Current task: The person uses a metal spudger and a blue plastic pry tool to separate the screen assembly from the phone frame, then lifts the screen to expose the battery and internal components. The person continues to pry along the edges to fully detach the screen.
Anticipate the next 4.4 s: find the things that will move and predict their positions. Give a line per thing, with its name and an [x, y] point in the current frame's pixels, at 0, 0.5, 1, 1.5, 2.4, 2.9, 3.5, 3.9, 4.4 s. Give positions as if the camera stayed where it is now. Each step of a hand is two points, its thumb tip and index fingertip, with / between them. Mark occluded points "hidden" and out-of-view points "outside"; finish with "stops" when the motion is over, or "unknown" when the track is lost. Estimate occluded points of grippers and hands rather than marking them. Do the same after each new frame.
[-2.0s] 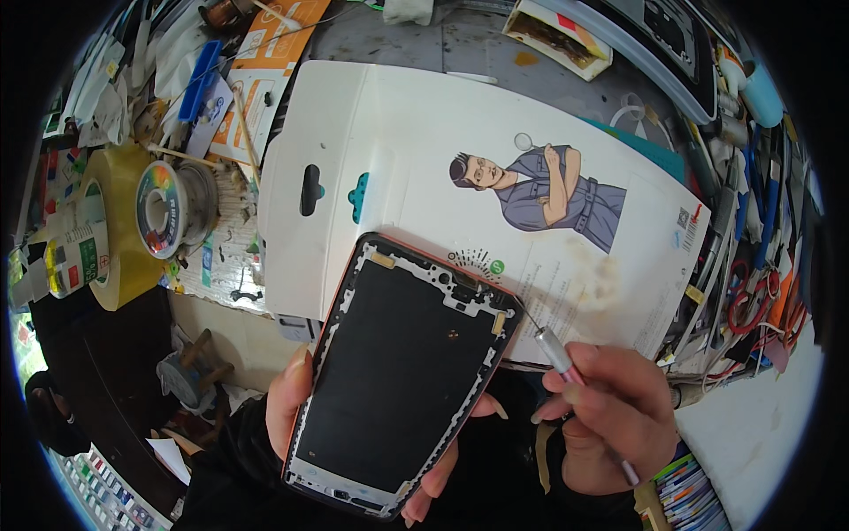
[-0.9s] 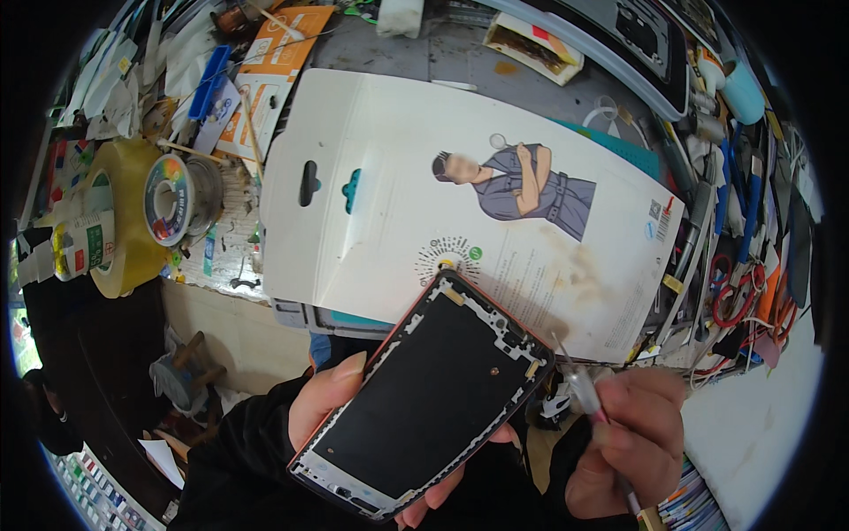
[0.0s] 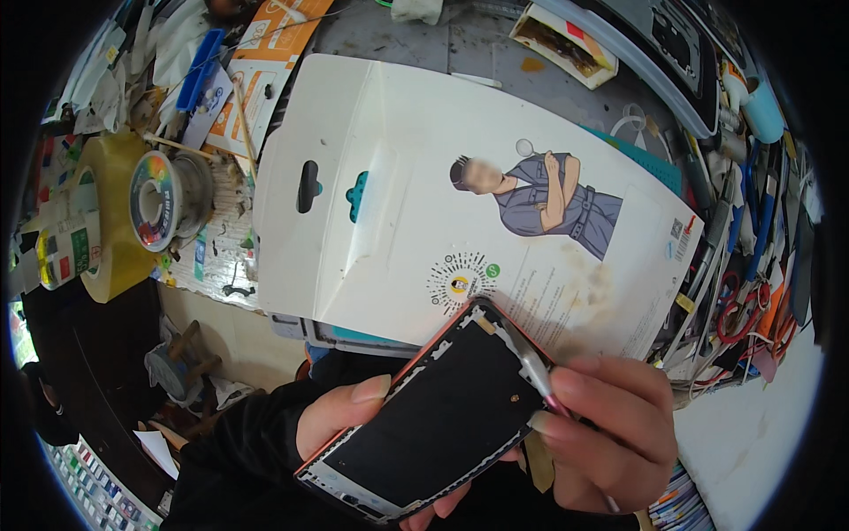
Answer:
silver and pink metal spudger knife: [557, 408] [563, 402] [566, 382] [556, 396] [568, 389] [573, 383] [569, 366] [560, 375] [577, 401]
left hand: [339, 357]/[475, 401] [351, 342]/[505, 412] [351, 366]/[483, 427] [349, 360]/[481, 436] [359, 348]/[495, 425] [337, 343]/[486, 390] [345, 344]/[489, 395] [342, 338]/[487, 400] [348, 345]/[486, 411]
right hand: [545, 428]/[547, 428] [547, 434]/[556, 403] [546, 429]/[559, 390] [541, 424]/[550, 401] [553, 425]/[561, 389] [537, 411]/[550, 384] [563, 411]/[561, 375] [544, 405]/[552, 381] [546, 423]/[559, 412]

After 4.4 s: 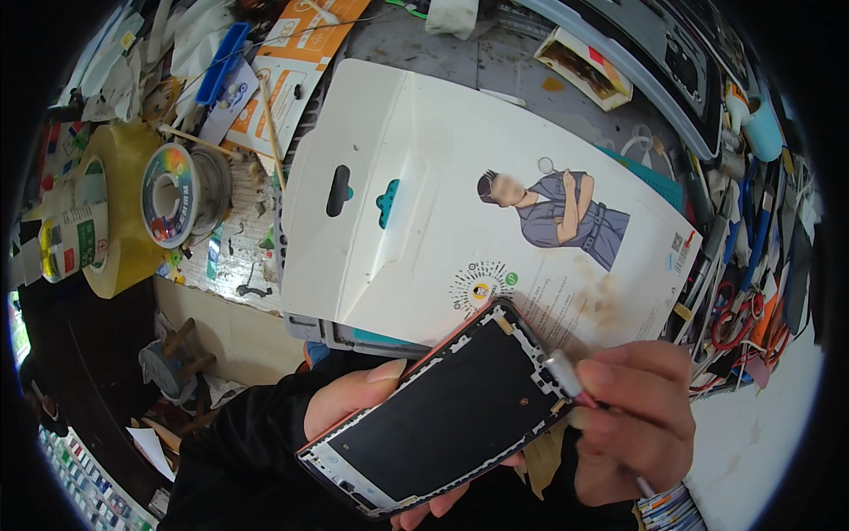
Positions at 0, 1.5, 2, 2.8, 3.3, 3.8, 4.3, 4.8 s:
red-edged phone frame: [440, 412] [443, 392] [446, 390] stops
silver and pink metal spudger knife: [584, 401] [386, 482] [375, 470] [375, 472] [369, 466] [369, 476] [380, 468] [492, 420]
left hand: [362, 348]/[492, 412] [437, 286]/[489, 394] [436, 270]/[492, 369] [433, 266]/[500, 356] [434, 268]/[508, 352] [445, 279]/[521, 356] [430, 292]/[511, 363] [426, 277]/[507, 402]
right hand: [554, 423]/[568, 411] [392, 504]/[378, 497] [385, 491]/[370, 478] [387, 495]/[372, 486] [372, 484]/[361, 473] [378, 495]/[366, 483] [378, 483]/[366, 474] [498, 464]/[487, 437]

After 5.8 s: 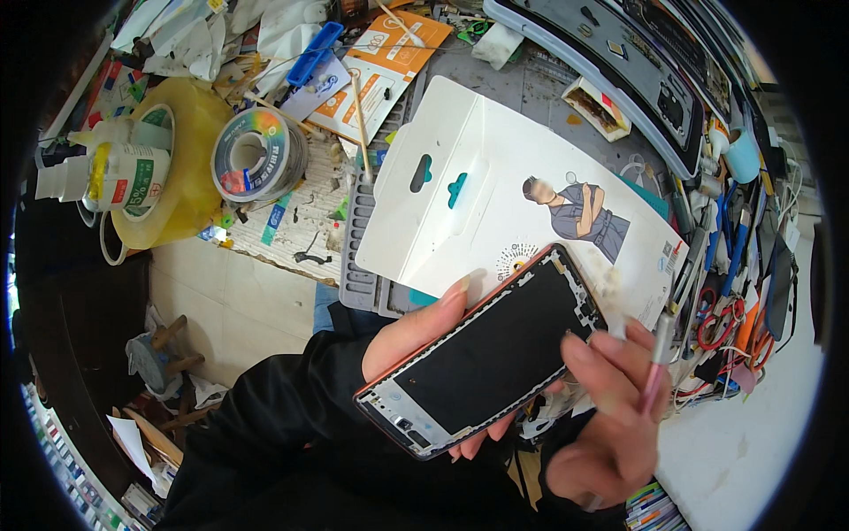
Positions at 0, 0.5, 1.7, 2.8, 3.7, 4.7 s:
red-edged phone frame: [487, 352] [485, 349] [474, 392] [434, 375] [412, 413] [414, 399]
silver and pink metal spudger knife: [651, 388] [689, 452] [630, 500] [575, 491] [568, 416] [547, 383]
left hand: [448, 273]/[541, 339] [437, 264]/[548, 323] [366, 331]/[553, 353] [264, 346]/[521, 289] [457, 503]/[427, 328] [371, 435]/[387, 357]
right hand: [581, 478]/[578, 379] [587, 434]/[643, 464] outside/[561, 504] [548, 511]/[567, 488] [552, 433]/[568, 396] [536, 398]/[541, 381]

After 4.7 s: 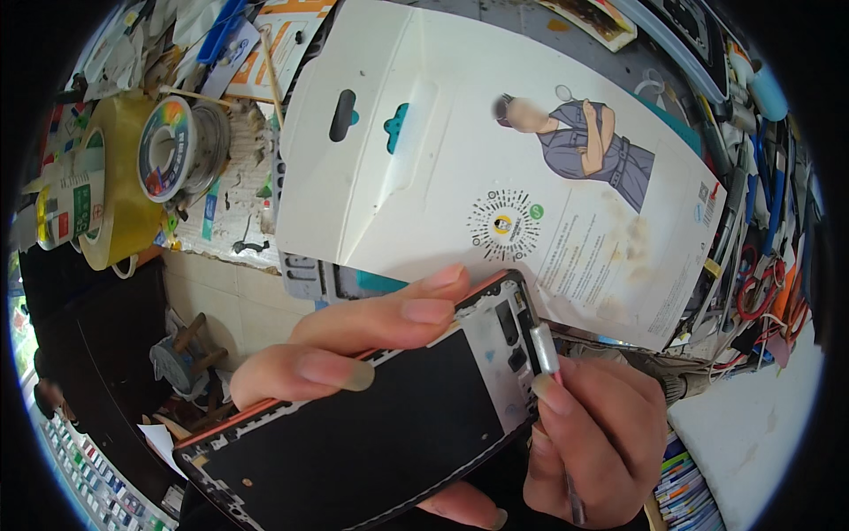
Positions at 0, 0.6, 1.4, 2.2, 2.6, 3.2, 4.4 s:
red-edged phone frame: [365, 418] [364, 414] [357, 406] [357, 407] [349, 402] [353, 404] [334, 497]
silver and pink metal spudger knife: [556, 385] [561, 381] [580, 373] [578, 378] [585, 360] [573, 377] outside
left hand: [324, 456]/[312, 373] [353, 469]/[307, 332] [369, 480]/[305, 295] [390, 498]/[291, 289] [414, 518]/[281, 300] [407, 517]/[317, 296] [207, 512]/[457, 401]
right hand: [543, 401]/[545, 387] [540, 422]/[556, 371] [567, 417]/[576, 352] [561, 418]/[575, 355] [557, 388]/[567, 345] [574, 413]/[573, 355] outside

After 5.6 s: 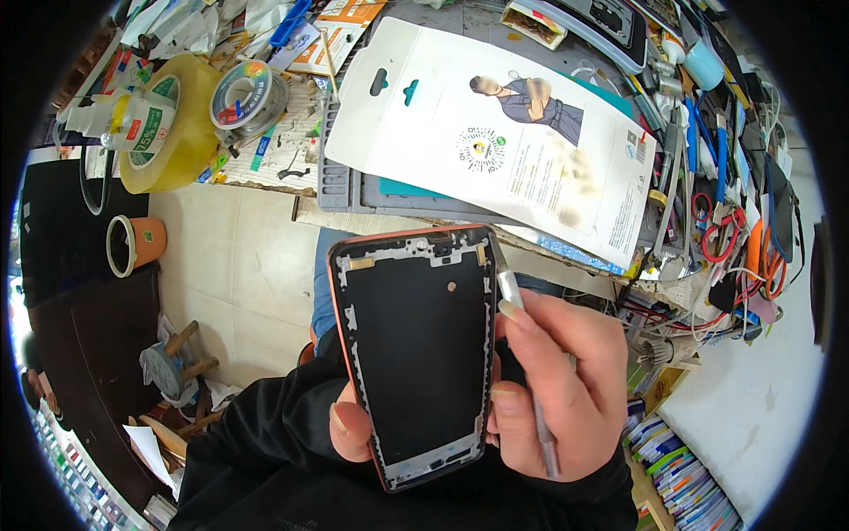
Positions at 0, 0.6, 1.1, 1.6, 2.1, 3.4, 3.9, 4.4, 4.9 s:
red-edged phone frame: [418, 352] [419, 306] [416, 302] [417, 300] [418, 301] [428, 310] [431, 314] [414, 292] [414, 301]
silver and pink metal spudger knife: [525, 352] [525, 303] [531, 301] [521, 295] [528, 292] [526, 298] [515, 296] [519, 286] [524, 292]
left hand: [309, 377]/[482, 311] [315, 309]/[479, 294] [328, 287]/[477, 305] [342, 281]/[478, 312] [351, 291]/[474, 306] [360, 334]/[466, 300] [380, 351]/[461, 291] [311, 296]/[465, 293] [336, 286]/[469, 306]
right hand: [493, 376]/[506, 319] [514, 325]/[508, 270] [515, 325]/[508, 272] [514, 328]/[505, 273] [515, 330]/[511, 271] [515, 337]/[510, 275] [508, 329]/[504, 266] [504, 299]/[501, 256] [510, 316]/[501, 260]

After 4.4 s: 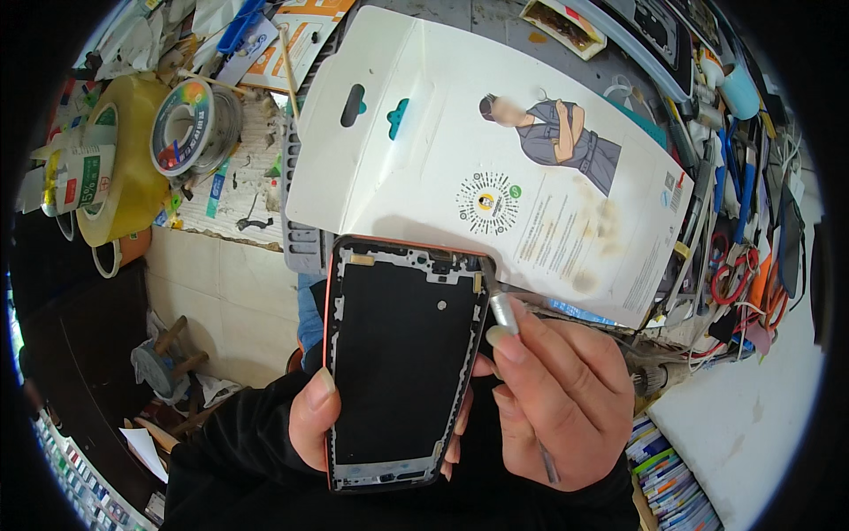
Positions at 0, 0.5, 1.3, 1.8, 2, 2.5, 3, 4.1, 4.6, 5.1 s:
red-edged phone frame: [401, 361] [401, 367] [396, 362] [390, 357] [389, 353] [395, 397] [365, 424] [393, 429] [443, 427] [447, 428]
silver and pink metal spudger knife: [519, 361] [523, 369] [524, 362] [518, 351] [585, 369] [558, 421] [741, 271] hidden hidden hidden
blue pry tool with silver end: [748, 183] [748, 183] [748, 183] [748, 183] [748, 183] [748, 183] [748, 183] [780, 201] [705, 430] [638, 486]
left hand: [287, 380]/[458, 348] [313, 375]/[461, 354] [300, 364]/[461, 353] [285, 355]/[464, 349] [296, 349]/[465, 345] [261, 399]/[470, 385] [238, 381]/[449, 416] [285, 398]/[469, 403] [369, 455]/[499, 374] [412, 481]/[479, 376]
right hand: [500, 366]/[502, 332] [506, 388]/[502, 337] [514, 384]/[506, 335] [511, 378]/[499, 332] [546, 395]/[558, 348] [533, 423]/[558, 398] [738, 276]/[746, 229] [773, 199]/[781, 160] [687, 403]/[698, 367] [610, 450]/[629, 442]

